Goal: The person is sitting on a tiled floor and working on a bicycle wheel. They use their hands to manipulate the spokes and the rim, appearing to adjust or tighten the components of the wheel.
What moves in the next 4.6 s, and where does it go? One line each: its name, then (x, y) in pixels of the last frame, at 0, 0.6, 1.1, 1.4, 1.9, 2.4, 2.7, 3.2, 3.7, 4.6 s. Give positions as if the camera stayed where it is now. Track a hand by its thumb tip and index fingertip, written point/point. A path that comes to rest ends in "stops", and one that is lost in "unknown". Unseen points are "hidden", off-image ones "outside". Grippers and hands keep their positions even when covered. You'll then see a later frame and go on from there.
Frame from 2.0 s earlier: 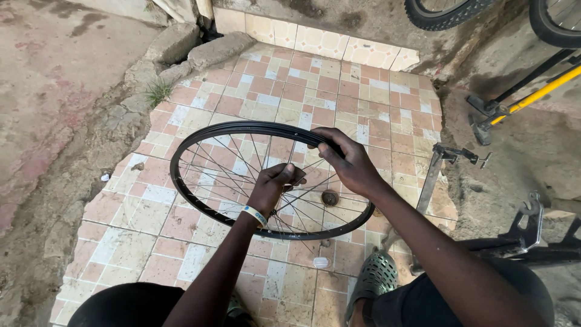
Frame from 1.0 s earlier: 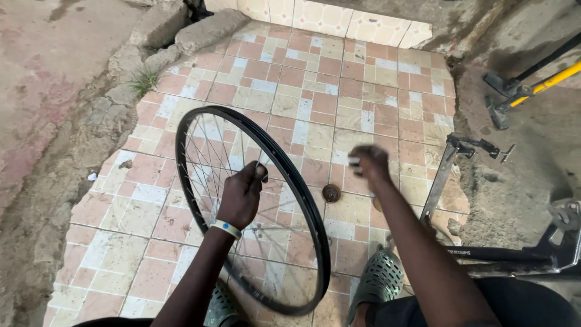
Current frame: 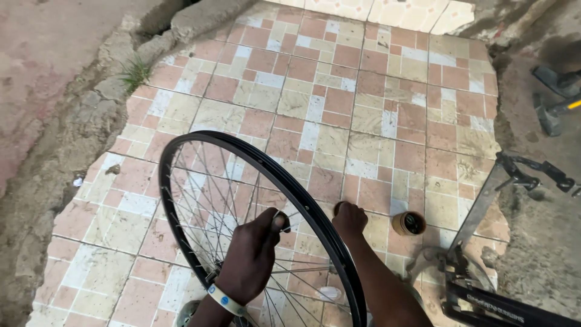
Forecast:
black bicycle wheel with spokes: (261, 243) (257, 274) outside outside outside outside outside outside outside outside
left hand: (273, 229)/(279, 235) (271, 228)/(275, 239) (290, 300)/(311, 284) (308, 313)/(321, 301) (311, 318)/(320, 319) (305, 326)/(308, 317) outside/(311, 326) (305, 315)/(312, 316) (304, 315)/(308, 320) (310, 316)/(314, 314)
right hand: (341, 219)/(341, 213) (344, 150)/(345, 148) (318, 267)/(322, 257) (339, 294)/(331, 272) outside/(328, 311) outside outside (332, 322)/outside (324, 324)/(302, 320) (337, 317)/(306, 321)

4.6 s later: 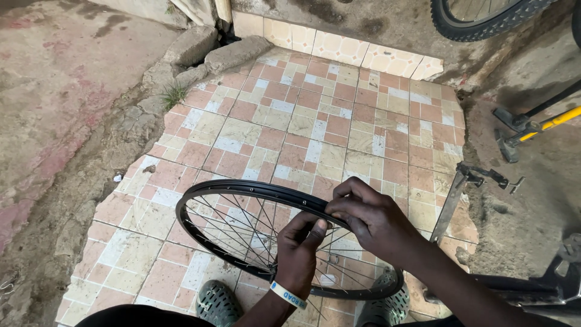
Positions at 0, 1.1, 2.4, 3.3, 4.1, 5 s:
left hand: (326, 222)/(328, 222) (327, 211)/(330, 209) (324, 205)/(327, 200) (323, 206)/(328, 201) (329, 200)/(333, 195) (329, 196)/(333, 190)
right hand: (343, 211)/(326, 210) (340, 202)/(330, 201) (337, 195)/(328, 196) (335, 196)/(325, 198) (341, 189)/(334, 190) (339, 186)/(331, 187)

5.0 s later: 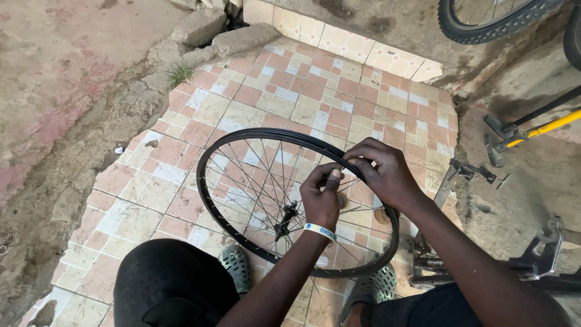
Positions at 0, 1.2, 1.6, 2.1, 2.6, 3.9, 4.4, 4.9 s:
black bicycle wheel with spokes: (298, 203) (315, 213) (316, 215) (315, 212) (318, 216) (314, 215) (316, 215) (319, 217)
left hand: (338, 169)/(342, 163) (351, 175)/(349, 171) (340, 177)/(348, 178) (339, 173)/(348, 178) (338, 175)/(349, 177) (332, 175)/(345, 177) (351, 181)/(352, 178) (349, 177)/(351, 176)
right hand: (350, 157)/(343, 158) (362, 168)/(357, 167) (358, 171)/(353, 170) (360, 170)/(354, 170) (363, 172)/(357, 169) (361, 174)/(359, 175) (360, 171)/(357, 172) (360, 170)/(357, 170)

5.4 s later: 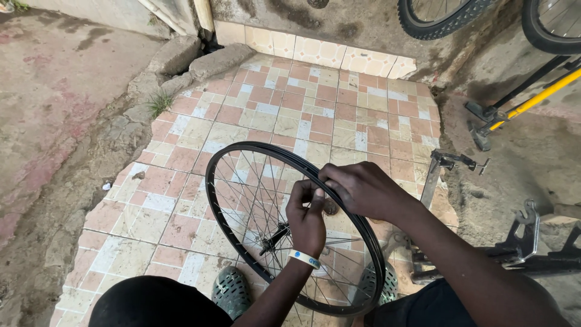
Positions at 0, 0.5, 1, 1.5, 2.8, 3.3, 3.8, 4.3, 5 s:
black bicycle wheel with spokes: (295, 228) (295, 228) (282, 220) (282, 212) (291, 171) (283, 192) (273, 216) (255, 223) (270, 213)
left hand: (316, 189)/(321, 190) (317, 187)/(319, 188) (282, 177)/(292, 175) (294, 178)/(297, 175) (296, 156)/(297, 169) (289, 170)/(296, 163) (286, 188)/(295, 189) (293, 205)/(299, 197) (299, 198)/(301, 200)
right hand: (329, 183)/(322, 179) (327, 182)/(321, 177) (320, 184)/(302, 164) (315, 169)/(304, 157) (322, 207)/(328, 212) (324, 168)/(323, 166) (332, 179)/(327, 177) (311, 195)/(304, 193) (310, 191)/(302, 187)

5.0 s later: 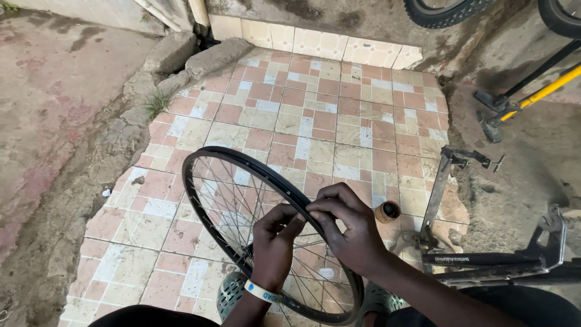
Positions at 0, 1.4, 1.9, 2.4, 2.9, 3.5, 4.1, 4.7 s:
left hand: (304, 216)/(306, 218) (306, 217)/(307, 212) (308, 216)/(308, 216) (311, 213)/(307, 213) (311, 213)/(312, 213) (313, 211)/(312, 211) (308, 210)/(318, 212) (306, 213)/(313, 213)

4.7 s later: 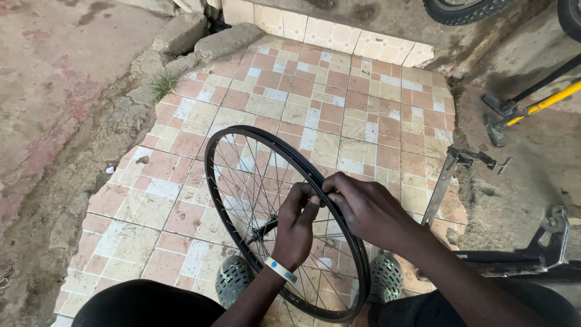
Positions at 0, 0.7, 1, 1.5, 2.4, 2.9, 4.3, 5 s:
black bicycle wheel with spokes: (287, 223) (275, 217) (273, 219) (276, 218) (290, 222) (286, 222) (292, 212) (286, 199)
left hand: (314, 197)/(321, 197) (322, 195)/(316, 197) (319, 201)/(320, 203) (322, 199)/(327, 202) (312, 199)/(311, 206) (307, 196)/(318, 200) (291, 179)/(297, 181) (294, 171)/(304, 165)
right hand: (331, 194)/(325, 190) (329, 190)/(324, 194) (331, 198)/(322, 195) (334, 199)/(329, 186) (323, 205)/(320, 189) (323, 205)/(319, 194) (330, 190)/(326, 169) (338, 226)/(335, 211)

